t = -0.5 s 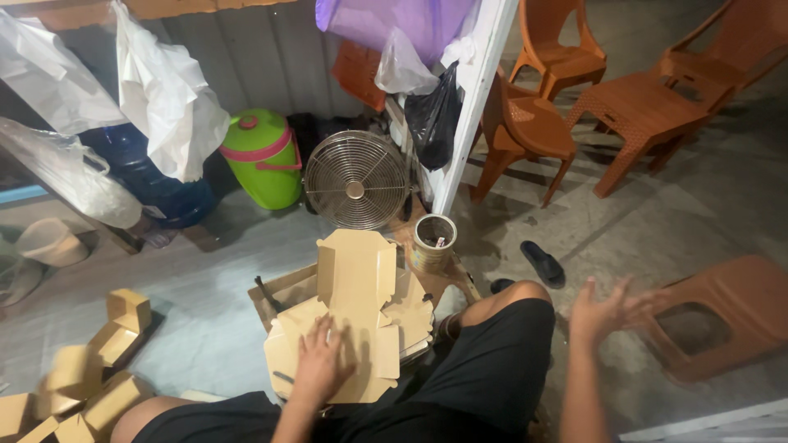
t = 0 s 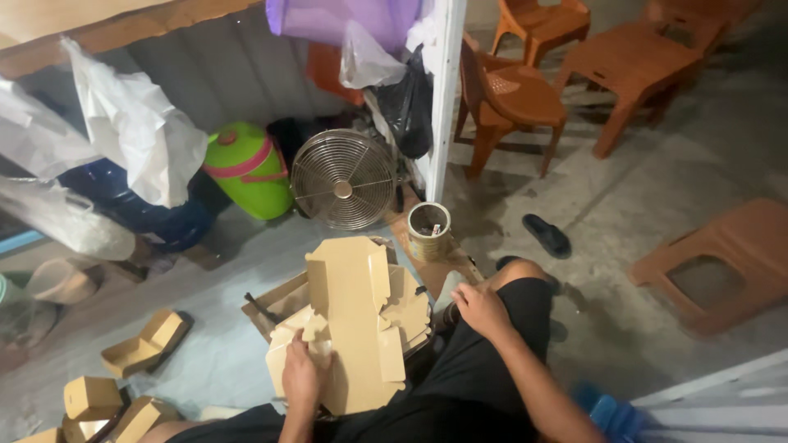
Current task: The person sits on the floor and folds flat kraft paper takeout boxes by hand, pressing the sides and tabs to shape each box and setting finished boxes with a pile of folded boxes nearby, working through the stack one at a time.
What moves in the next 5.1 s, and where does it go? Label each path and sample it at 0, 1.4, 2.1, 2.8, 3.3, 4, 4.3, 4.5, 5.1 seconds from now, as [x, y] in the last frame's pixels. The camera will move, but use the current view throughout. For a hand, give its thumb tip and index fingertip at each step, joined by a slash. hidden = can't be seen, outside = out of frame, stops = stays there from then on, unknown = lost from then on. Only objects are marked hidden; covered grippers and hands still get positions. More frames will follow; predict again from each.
kraft paper takeout box blank: [353, 322] [354, 303] [353, 305] [351, 310] [351, 313] [351, 312] [351, 315] [349, 315] [339, 315]
left hand: [337, 346]/[302, 316] [381, 355]/[365, 320] [359, 350]/[358, 325] [358, 351]/[359, 326] [355, 350]/[358, 328] [353, 347]/[357, 329] [353, 346]/[358, 327] [347, 343]/[354, 326] [372, 380]/[359, 332]
right hand: [445, 289]/[451, 288] [364, 340]/[382, 304] [362, 338]/[373, 308] [362, 338]/[371, 311] [362, 338]/[371, 314] [363, 337]/[369, 314] [365, 338]/[372, 314] [369, 336]/[395, 288] [324, 368]/[338, 360]

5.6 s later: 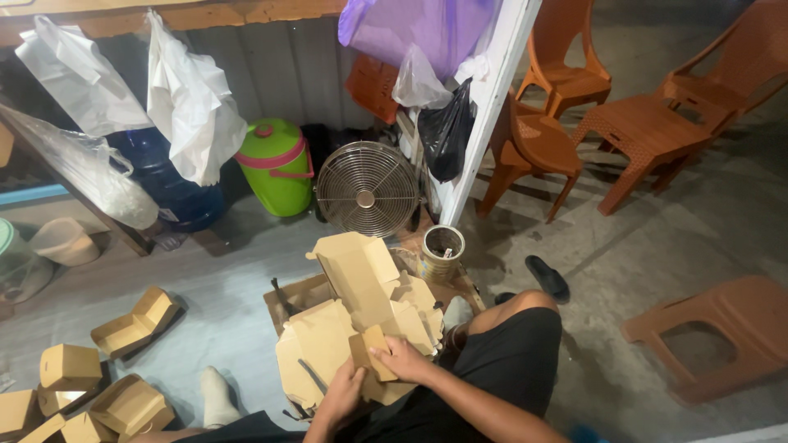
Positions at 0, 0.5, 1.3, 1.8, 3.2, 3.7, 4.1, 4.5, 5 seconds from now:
kraft paper takeout box blank: [372, 310] [407, 255] [493, 284] [472, 344] [479, 345] [480, 329] [464, 320] [474, 321] [462, 326]
bunch of flat kraft box blanks: hidden [355, 313] [368, 296] stops
left hand: [374, 353]/[378, 331] [351, 354]/[337, 328] [417, 392]/[415, 369] [395, 369]/[385, 366] [400, 368]/[392, 366] [405, 365]/[400, 361] [410, 363]/[403, 355] [400, 365]/[392, 361] [411, 373]/[389, 344]
right hand: [362, 346]/[367, 341] [433, 306]/[422, 292] [438, 356]/[436, 336] [422, 366]/[408, 349] [431, 364]/[425, 341] [435, 359]/[424, 338] [438, 356]/[426, 336] [433, 361]/[421, 343] [430, 367]/[419, 342]

